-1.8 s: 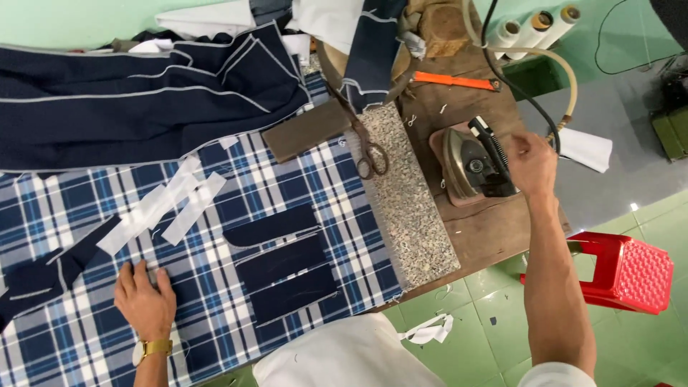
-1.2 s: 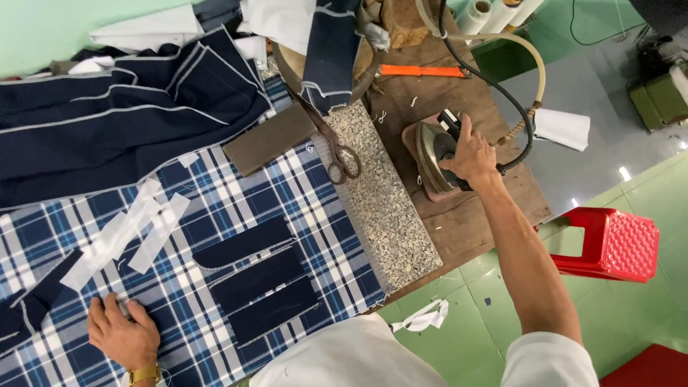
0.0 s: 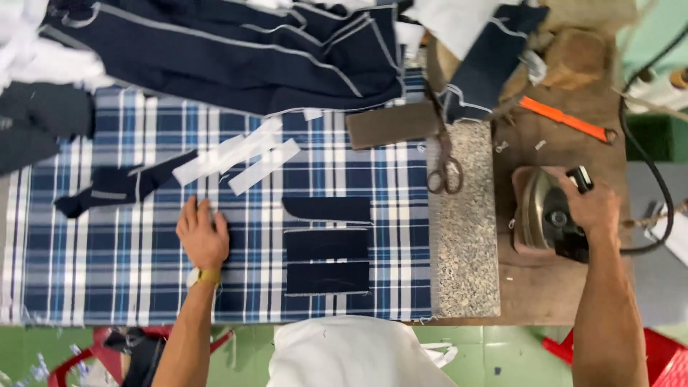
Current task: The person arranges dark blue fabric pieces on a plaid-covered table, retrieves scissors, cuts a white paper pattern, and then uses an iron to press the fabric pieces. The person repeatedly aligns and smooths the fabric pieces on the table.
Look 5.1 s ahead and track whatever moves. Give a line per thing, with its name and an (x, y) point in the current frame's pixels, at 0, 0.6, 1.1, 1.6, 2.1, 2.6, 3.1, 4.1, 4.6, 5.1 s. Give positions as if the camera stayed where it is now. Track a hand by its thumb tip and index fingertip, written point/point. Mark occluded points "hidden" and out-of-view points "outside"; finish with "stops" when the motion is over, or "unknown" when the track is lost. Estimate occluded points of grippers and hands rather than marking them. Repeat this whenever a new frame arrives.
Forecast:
steam iron with black handle: (553, 215) (540, 256) (351, 244) (339, 233) (372, 239) (455, 272) (410, 258) (411, 257) (472, 352) (411, 255)
rectangular navy fabric piece: (327, 244) (327, 244) (327, 244) (327, 244) (341, 237) (340, 240) (344, 239) (353, 239) (334, 242) (334, 242)
left hand: (217, 212)/(207, 201) (214, 212)/(203, 199) (216, 212)/(203, 199) (215, 213)/(202, 198) (328, 263)/(332, 233) (311, 270)/(311, 241) (331, 240)/(330, 214) (351, 235)/(348, 216) (232, 227)/(224, 215) (238, 227)/(230, 218)
right hand: (561, 176)/(580, 195) (547, 215)/(569, 224) (332, 220)/(361, 211) (318, 211)/(343, 205) (362, 209)/(388, 210) (450, 237)/(478, 241) (405, 228)/(427, 230) (404, 230)/(426, 233) (471, 317)/(490, 330) (404, 221)/(426, 224)

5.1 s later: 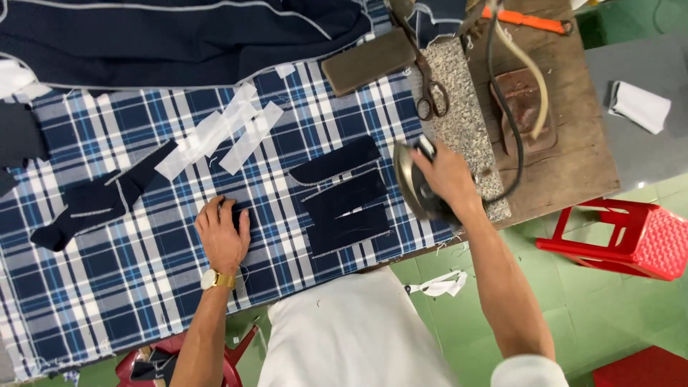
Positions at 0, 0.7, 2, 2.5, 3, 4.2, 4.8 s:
steam iron with black handle: (421, 185) (431, 219) (537, 113) stops
left hand: (245, 209)/(233, 201) (244, 210)/(233, 201) (244, 209)/(232, 200) (246, 210)/(234, 201) (241, 212)/(231, 202) (315, 199)/(304, 175) (325, 228)/(314, 198)
right hand: (409, 152)/(428, 151) (414, 201)/(436, 198) (539, 75)/(559, 80) (449, 254)/(444, 278) unknown

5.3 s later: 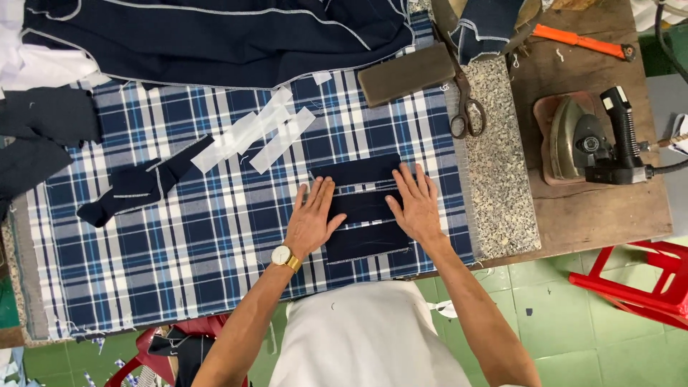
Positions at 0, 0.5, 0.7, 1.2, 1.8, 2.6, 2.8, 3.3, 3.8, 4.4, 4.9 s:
white interfacing strip: (283, 140) (283, 140) (283, 140) (283, 140) (287, 138) (380, 231) (378, 239) (372, 236) (370, 239) (368, 233) (368, 233)
left hand: (346, 214)/(334, 183) (338, 269)/(343, 243) (340, 266)/(344, 239) (353, 206)/(338, 176) (275, 163)/(266, 150) (345, 230)/(350, 231) (346, 234)/(349, 239) (353, 263)/(354, 244) (380, 270)/(370, 245) (382, 267)/(368, 241) (375, 265)/(360, 238)
right hand: (386, 197)/(395, 172) (394, 243)/(421, 209) (393, 242)/(420, 209) (354, 200)/(365, 170) (423, 210)/(429, 193) (425, 223)/(423, 210) (409, 231)/(404, 221) (402, 249)/(395, 239) (415, 247)/(408, 236) (403, 247)/(398, 228) (404, 245)/(398, 229)

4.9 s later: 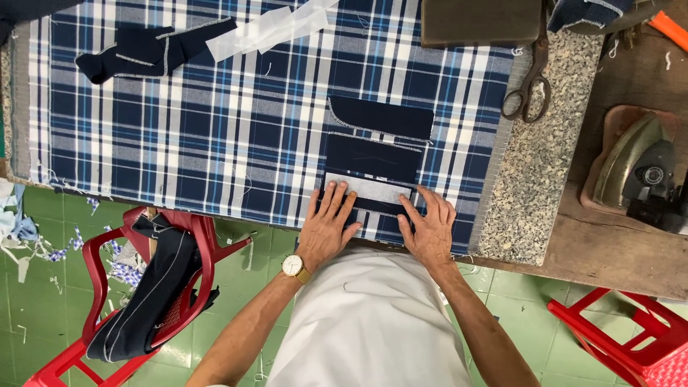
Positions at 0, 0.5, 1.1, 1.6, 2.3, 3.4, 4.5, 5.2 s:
steam iron with black handle: (648, 172) (648, 172) (648, 172) (648, 172) (648, 172) (648, 172) (653, 179) (455, 230)
right hand: (400, 215)/(399, 196) (400, 214)/(400, 196) (401, 212)/(400, 196) (402, 211)/(400, 194) (401, 211)/(401, 194) (408, 208)/(404, 195) (682, 150)/outside (434, 222)/(458, 206)

